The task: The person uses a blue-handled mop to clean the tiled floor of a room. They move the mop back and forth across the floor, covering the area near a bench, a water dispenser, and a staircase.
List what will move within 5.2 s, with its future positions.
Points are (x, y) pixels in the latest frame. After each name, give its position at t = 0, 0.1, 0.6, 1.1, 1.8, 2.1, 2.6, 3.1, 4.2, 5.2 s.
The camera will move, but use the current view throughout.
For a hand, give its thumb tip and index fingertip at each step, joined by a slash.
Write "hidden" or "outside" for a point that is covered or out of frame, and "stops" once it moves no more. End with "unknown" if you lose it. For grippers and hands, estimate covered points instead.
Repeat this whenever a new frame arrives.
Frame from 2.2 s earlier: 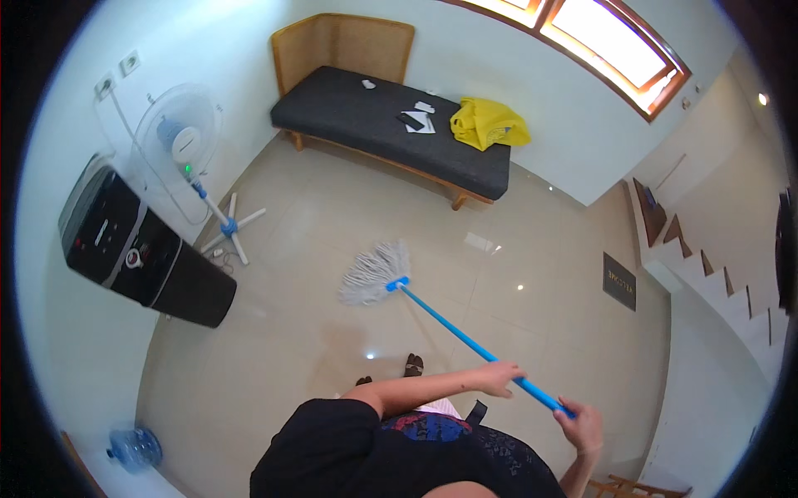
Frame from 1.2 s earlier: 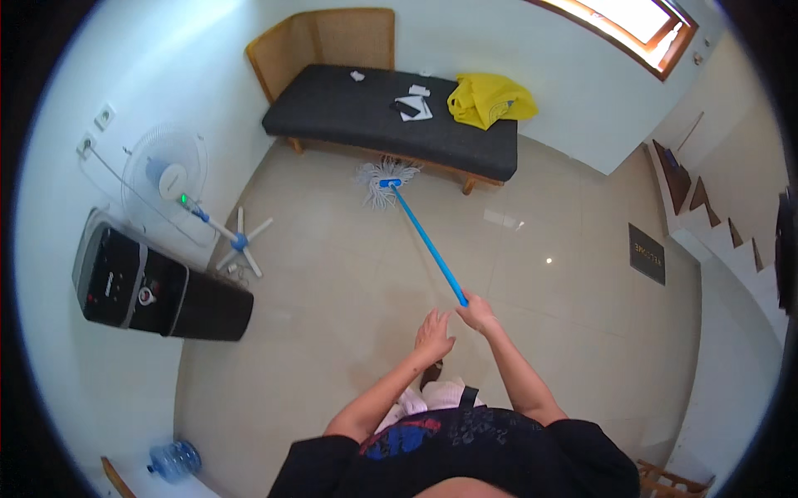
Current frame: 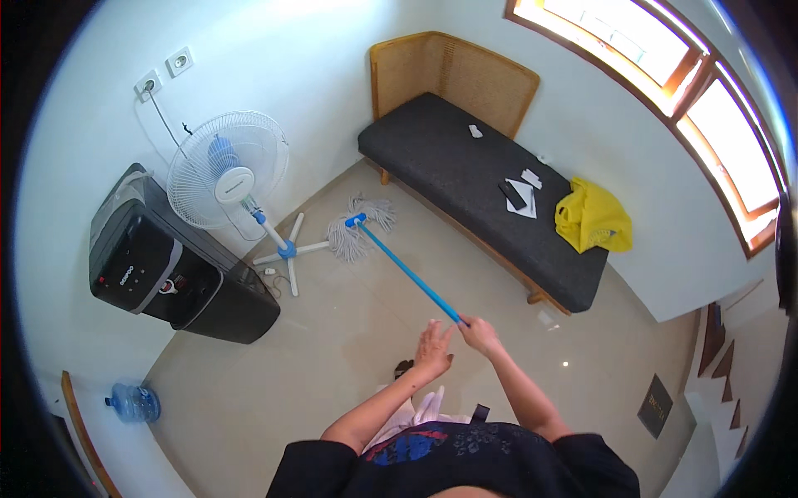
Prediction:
blue-handled string mop: (391, 256) (378, 232) (446, 247) (542, 341) (380, 239) (365, 240) (504, 357) (533, 402) (421, 451) (392, 472)
left hand: (450, 355)/(452, 327) (430, 342)/(427, 315) (470, 345)/(475, 321) (542, 423)/(550, 422) (442, 301)/(447, 276) (430, 302)/(428, 272) (559, 432)/(572, 421) (559, 453)/(558, 450) (502, 482)/(501, 481) (477, 482)/(474, 483)
right hand: (460, 323)/(460, 315) (438, 286)/(437, 281) (529, 323)/(533, 317) (558, 461)/(571, 452) (453, 298)/(454, 286) (433, 293)/(432, 282) (581, 454)/(585, 440) (583, 493)/(592, 479) outside outside

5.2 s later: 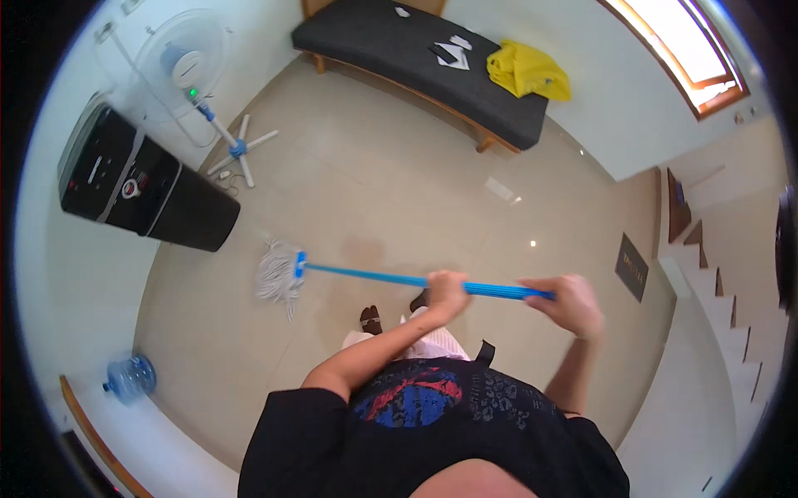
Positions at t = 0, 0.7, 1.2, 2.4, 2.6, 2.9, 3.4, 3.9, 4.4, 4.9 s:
blue-handled string mop: (368, 275) (454, 215) (320, 249) (445, 215) (357, 238) (327, 247) (434, 226) (327, 283) (484, 288) (560, 323)
left hand: (466, 288)/(463, 291) (513, 266)/(513, 266) (368, 250)/(359, 253) (519, 253)/(516, 253) (437, 238)/(436, 241) (408, 245)/(401, 250) (494, 260)/(492, 255) (405, 275)/(400, 273) (515, 313)/(510, 312) (568, 353)/(566, 349)
right hand: (529, 303)/(525, 283) (565, 293)/(574, 276) (414, 245)/(414, 238) (630, 245)/(607, 265) (526, 198)/(517, 224) (470, 227)/(469, 251) (584, 275)/(559, 292) (475, 261)/(468, 286) (589, 360)/(571, 368) (635, 395)/(618, 399)

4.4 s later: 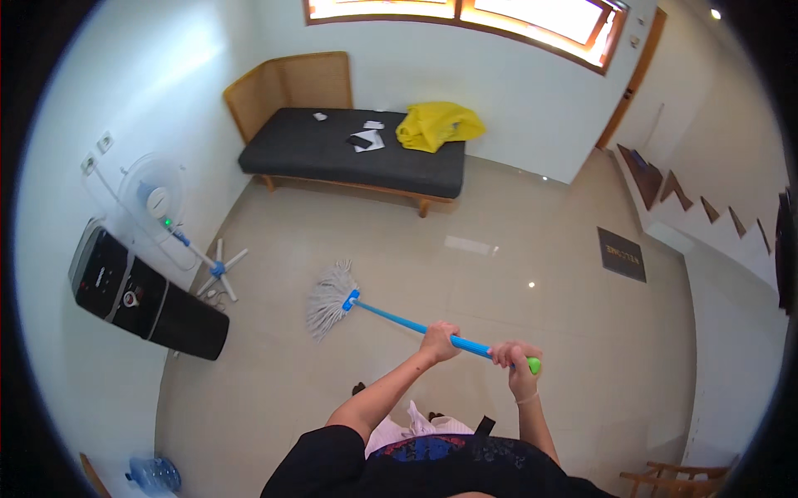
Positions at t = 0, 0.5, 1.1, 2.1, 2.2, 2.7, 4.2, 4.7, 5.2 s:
blue-handled string mop: (397, 320) (499, 330) (336, 435) (375, 441) (367, 445) (317, 478) outside (469, 444) (473, 369)
left hand: (461, 341)/(455, 341) (541, 360)/(538, 357) (399, 408)/(394, 407) (469, 428)/(466, 425) (455, 428)/(452, 425) (384, 454)/(380, 456) (388, 462)/(380, 451) (504, 472)/(506, 451) (494, 427)/(494, 410)
right hand: (517, 349)/(508, 366) (621, 366)/(602, 380) (445, 399)/(444, 414) (551, 428)/(541, 444) (532, 425)/(524, 441) (418, 474)/(421, 483) outside outside (492, 463)/(498, 466)

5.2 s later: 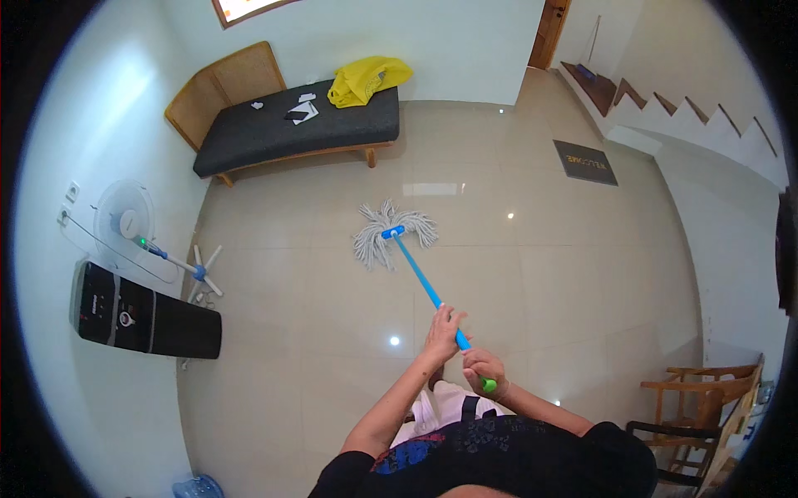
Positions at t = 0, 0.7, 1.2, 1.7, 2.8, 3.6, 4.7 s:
blue-handled string mop: (419, 275) (433, 275) (441, 330) (406, 223) (391, 387) (336, 427) (307, 382)
left hand: (466, 337)/(460, 318) (472, 351)/(457, 314) (495, 409)/(500, 398) (450, 349)/(449, 323) (485, 365)/(480, 360) (402, 385)/(400, 389) (351, 352)/(349, 353)
right hand: (461, 369)/(470, 373) (455, 320)/(463, 329) (494, 422)/(494, 426) (447, 257)/(444, 261) (603, 356)/(567, 373) (449, 467)/(454, 448) (354, 323)/(374, 336)

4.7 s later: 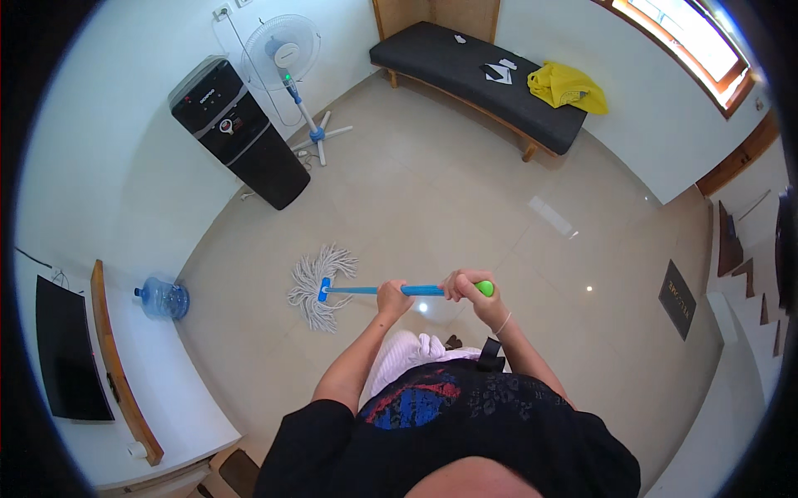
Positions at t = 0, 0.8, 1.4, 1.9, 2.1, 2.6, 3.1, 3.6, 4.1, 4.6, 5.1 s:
blue-handled string mop: (365, 290) (459, 173) (360, 173) (454, 112) (448, 110) (375, 148) (443, 113) (386, 148) (422, 125) (461, 121) (491, 120)
left hand: (413, 294)/(410, 293) (509, 212)/(509, 216) (407, 199)/(402, 199) (491, 157)/(488, 156) (491, 146)/(489, 146) (422, 174)/(417, 177) (481, 151)/(479, 152) (425, 176)/(424, 177) (454, 163)/(448, 163) (469, 165)/(464, 163) (485, 155)/(473, 154)
right hand: (461, 278)/(463, 299) (600, 182)/(576, 196) (450, 127)/(449, 148) (527, 94)/(521, 119) (543, 78)/(530, 99) (459, 86)/(460, 108) (527, 89)/(516, 114) (481, 100)/(473, 122) (520, 85)/(503, 112) (546, 101)/(530, 120) (553, 110)/(547, 119)

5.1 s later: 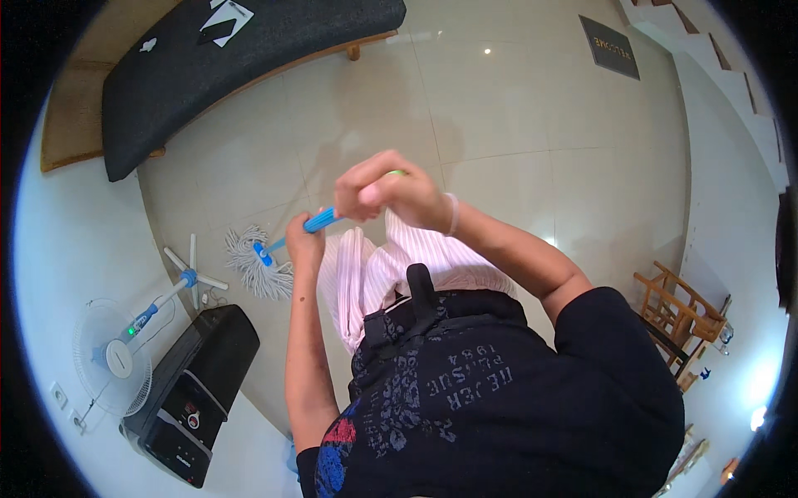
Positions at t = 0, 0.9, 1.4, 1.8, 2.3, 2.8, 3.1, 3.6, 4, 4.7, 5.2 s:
blue-handled string mop: (293, 235) (179, 223) (199, 213) (178, 208) (139, 221) (244, 143) (405, 131) (299, 130) (340, 121) (216, 160) (166, 195)
left hand: (323, 209)/(314, 225) (232, 213)/(226, 215) (292, 206)/(286, 204) (251, 200)/(250, 198) (173, 203)/(168, 199) (336, 137)/(318, 98) (501, 178)/(498, 164) (352, 140)/(344, 138) (434, 134)/(430, 129) (297, 141)/(295, 140) (230, 164)/(223, 162)
right hand: (366, 190)/(373, 210) (220, 230)/(230, 232) (286, 219)/(302, 240) (241, 214)/(254, 222) (152, 229)/(156, 226) (367, 121)/(386, 149) (675, 239)/(639, 247) (422, 131)/(410, 149) (579, 118)/(551, 139) (313, 96)/(311, 117) (202, 164)/(207, 174)

